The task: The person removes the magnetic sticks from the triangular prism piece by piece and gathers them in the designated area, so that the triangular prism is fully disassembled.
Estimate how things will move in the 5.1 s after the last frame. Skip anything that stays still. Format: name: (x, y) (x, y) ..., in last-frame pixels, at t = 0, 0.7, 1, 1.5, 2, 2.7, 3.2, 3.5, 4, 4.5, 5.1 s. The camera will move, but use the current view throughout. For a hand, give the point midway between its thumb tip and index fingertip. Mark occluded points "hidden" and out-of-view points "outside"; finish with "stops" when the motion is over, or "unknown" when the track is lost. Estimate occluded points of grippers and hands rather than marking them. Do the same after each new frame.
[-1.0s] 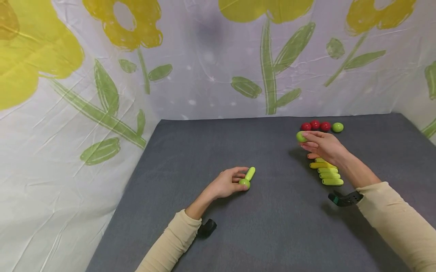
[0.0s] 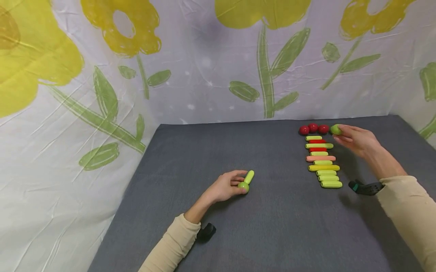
green magnetic ball: (335, 130) (351, 134) (349, 134) (345, 132) stops
right hand: (329, 125) (344, 128) (342, 129) (339, 127) (339, 125) (347, 125) (349, 122) (340, 123) (302, 145) (259, 170) (247, 173)

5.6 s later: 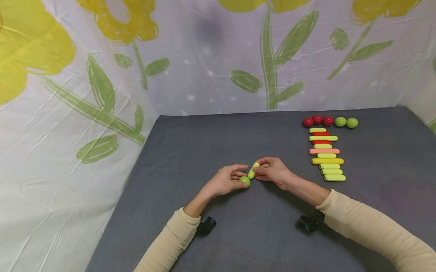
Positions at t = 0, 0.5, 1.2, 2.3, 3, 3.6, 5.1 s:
lime green magnetic stick: (253, 171) (260, 171) (290, 167) (320, 178) (334, 182) (338, 184) (338, 184)
green magnetic ball: (245, 182) (244, 182) (245, 182) (245, 182) (245, 181) (245, 181) (266, 150)
left hand: (243, 175) (243, 175) (243, 175) (243, 176) (243, 176) (243, 175) (263, 146)
right hand: (249, 166) (255, 165) (284, 162) (318, 172) (330, 180) (335, 181) (332, 188)

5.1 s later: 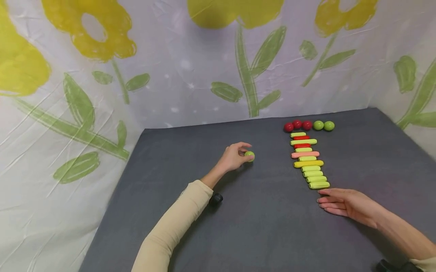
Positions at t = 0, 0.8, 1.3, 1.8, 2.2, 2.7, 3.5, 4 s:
green magnetic ball: (249, 156) (261, 137) (271, 133) (277, 131) (279, 130) stops
left hand: (247, 152) (259, 133) (266, 128) (272, 126) (273, 125) (273, 123) (268, 119) unknown

